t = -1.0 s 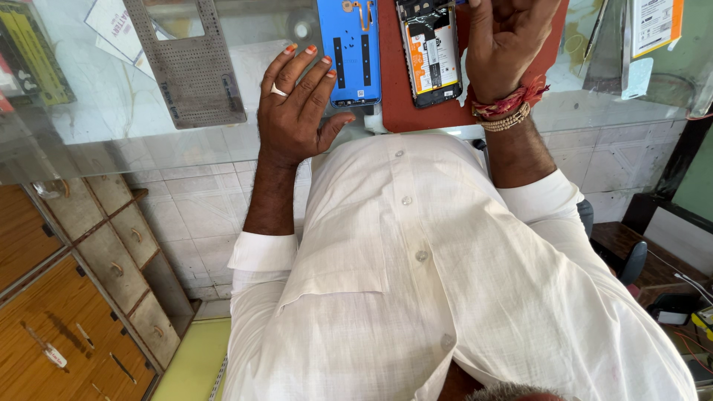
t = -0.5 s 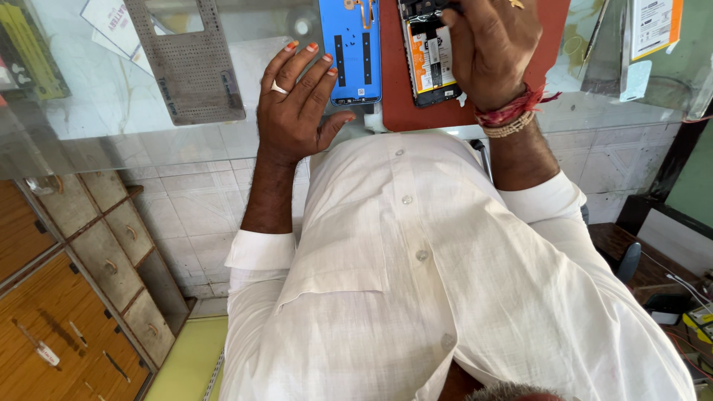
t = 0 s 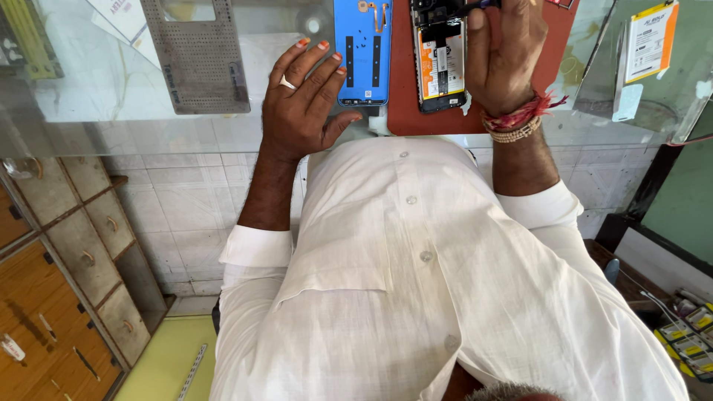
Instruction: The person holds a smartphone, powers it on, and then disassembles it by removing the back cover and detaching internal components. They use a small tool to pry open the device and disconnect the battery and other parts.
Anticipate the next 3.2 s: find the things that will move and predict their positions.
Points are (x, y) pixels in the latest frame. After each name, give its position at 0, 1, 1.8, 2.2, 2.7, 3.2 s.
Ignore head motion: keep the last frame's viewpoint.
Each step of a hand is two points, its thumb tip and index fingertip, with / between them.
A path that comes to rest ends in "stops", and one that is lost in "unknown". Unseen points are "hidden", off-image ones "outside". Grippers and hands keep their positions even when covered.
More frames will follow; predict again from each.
small dark blue screwdriver: (477, 6) (459, 13) (394, 27) (424, 14) hidden hidden
right hand: (473, 7)/outside (445, 9)/outside (371, 32)/(389, 4) (404, 20)/outside outside outside

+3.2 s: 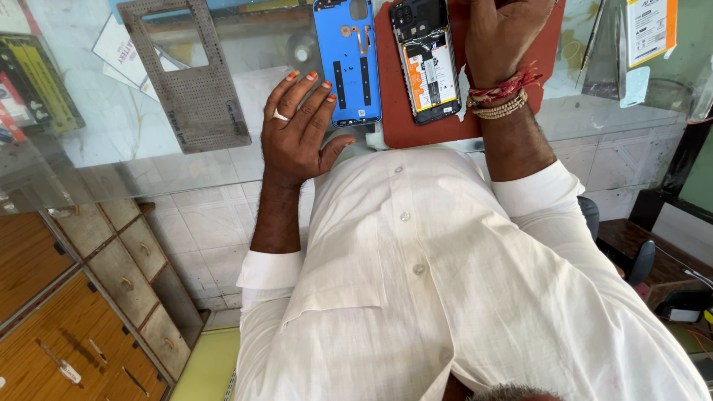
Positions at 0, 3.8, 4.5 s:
right hand: outside (394, 45)/(407, 45) (360, 60)/(375, 42)

